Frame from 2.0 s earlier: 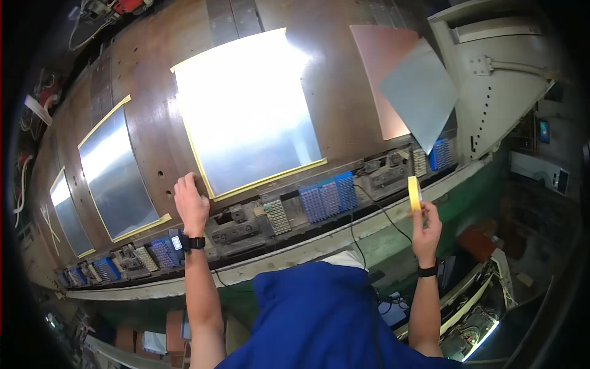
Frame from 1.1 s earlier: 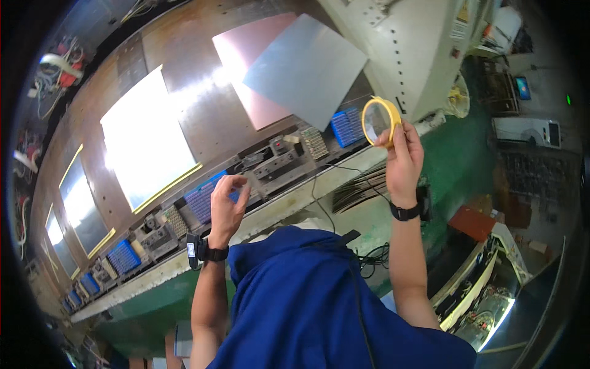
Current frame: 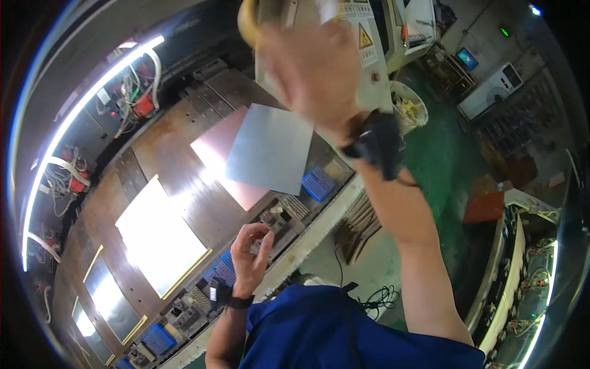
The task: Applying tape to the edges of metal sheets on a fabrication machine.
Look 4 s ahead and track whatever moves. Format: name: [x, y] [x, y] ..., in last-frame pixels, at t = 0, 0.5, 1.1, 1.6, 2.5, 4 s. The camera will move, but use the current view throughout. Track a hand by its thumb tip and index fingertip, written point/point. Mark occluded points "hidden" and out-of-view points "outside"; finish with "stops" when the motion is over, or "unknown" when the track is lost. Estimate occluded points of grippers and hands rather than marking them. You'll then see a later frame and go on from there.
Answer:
yellow tape roll: [263, 20] [223, 150] [264, 128] [235, 160] [313, 140] [309, 145]
silver metal sheet: [271, 149] [271, 149] [271, 149] [271, 149] [271, 149] [225, 156]
left hand: [269, 237]/[264, 229] [314, 231]/[329, 211] [323, 285]/[329, 267] [330, 274]/[337, 258] [223, 201]/[219, 197] [220, 201]/[194, 195]
right hand: [275, 59]/[268, 36] [220, 175]/[218, 167] [253, 143]/[250, 138] [228, 178]/[231, 175] [305, 147]/[308, 147] [292, 168]/[297, 150]

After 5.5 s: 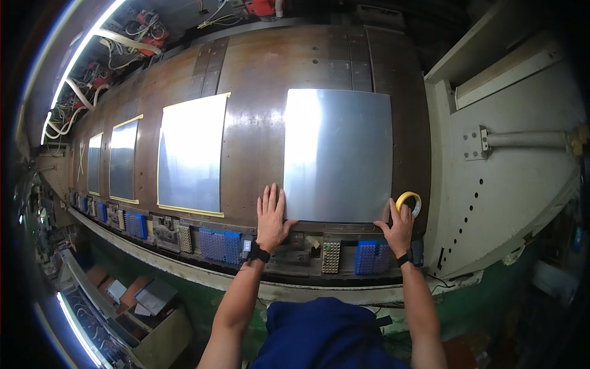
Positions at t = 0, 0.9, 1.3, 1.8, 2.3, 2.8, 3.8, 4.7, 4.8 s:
yellow tape roll: [408, 205] [342, 240] [336, 242] [335, 244] [384, 242] [359, 168] stops
yellow tape strip: hidden hidden hidden hidden [302, 232] [272, 254] [335, 222] stops
left hand: [293, 220]/[280, 191] [324, 229]/[334, 221] [317, 233]/[318, 230] [313, 238]/[312, 227] [232, 211]/[232, 218] [297, 267]/[277, 248] [290, 217]/[286, 218] [298, 216]/[278, 209] [293, 217]/[277, 212]
right hand: [376, 223]/[392, 199] [349, 261]/[346, 254] [343, 265]/[340, 258] [341, 267]/[338, 260] [377, 242]/[373, 238] [333, 205]/[333, 182] [378, 218]/[384, 218] [383, 221]/[398, 220] [381, 221]/[393, 219]

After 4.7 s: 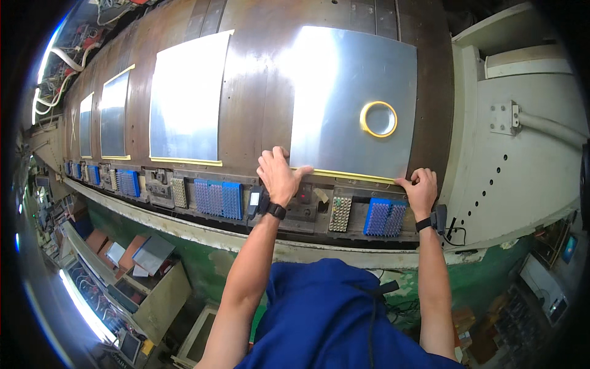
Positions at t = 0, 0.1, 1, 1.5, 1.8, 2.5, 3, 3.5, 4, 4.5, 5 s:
yellow tape roll: [379, 119] [379, 119] [379, 119] [371, 127] [344, 153] [401, 156] stops
yellow tape strip: hidden hidden hidden hidden hidden [218, 118] [348, 60] [357, 35] stops
left hand: [306, 167]/[284, 158] [300, 169]/[284, 162] [387, 182]/[382, 177] [353, 148]/[336, 127] [325, 141]/[323, 140] [225, 120]/[206, 106] [274, 53]/[270, 55] [301, 31]/[297, 32] [299, 29]/[294, 28] [297, 34]/[296, 28] [299, 32]/[298, 24]
right hand: [397, 181]/[414, 182] [396, 181]/[409, 180] [400, 184]/[412, 178] [376, 146]/[374, 137] [339, 169]/[340, 162] [370, 142]/[397, 99] [401, 82]/[403, 87] [408, 49]/[412, 53] [347, 42]/[351, 26] [324, 50]/[321, 33] [390, 62]/[392, 45]

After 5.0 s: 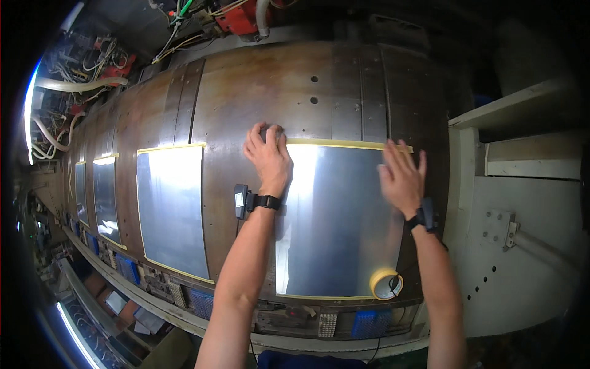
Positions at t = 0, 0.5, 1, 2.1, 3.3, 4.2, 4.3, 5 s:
yellow tape roll: [386, 283] [386, 283] [386, 283] [342, 321] hidden [399, 267] [399, 267] [405, 261]
yellow tape strip: hidden hidden hidden hidden [279, 267] [278, 231] [279, 231] [278, 240]
left hand: [280, 138]/[277, 128] [378, 165]/[382, 145] [290, 168]/[284, 145] [327, 316]/[321, 314] [258, 296]/[255, 297] [282, 282]/[272, 284] [282, 281]/[273, 282] [276, 191]/[277, 186]
right hand: [381, 167]/[383, 145] [396, 164]/[401, 144] [405, 165]/[409, 150] [333, 339]/[333, 328] [315, 211]/[322, 210] [284, 260]/[287, 230] [284, 266]/[287, 236] [422, 281]/[416, 264]

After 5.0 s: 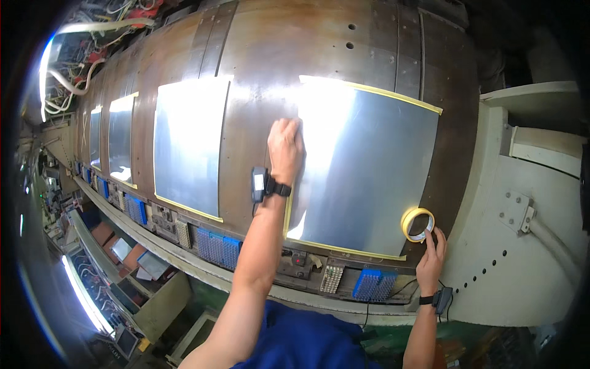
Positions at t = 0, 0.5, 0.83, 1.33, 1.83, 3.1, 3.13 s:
yellow tape roll: [418, 224] [426, 241] [365, 303] [323, 310] [316, 305] hidden hidden
left hand: [299, 129]/[300, 125] [283, 207]/[286, 178] [262, 256]/[246, 231] [189, 292]/[178, 285] [158, 298]/[154, 294] [91, 239]/[94, 243] [90, 236]/[93, 240]
right hand: [430, 251]/[428, 231] [422, 252]/[424, 247] [362, 306]/[368, 297] [320, 303]/[324, 300] [299, 315]/[306, 312] [126, 211]/[128, 207] [124, 209]/[126, 206]

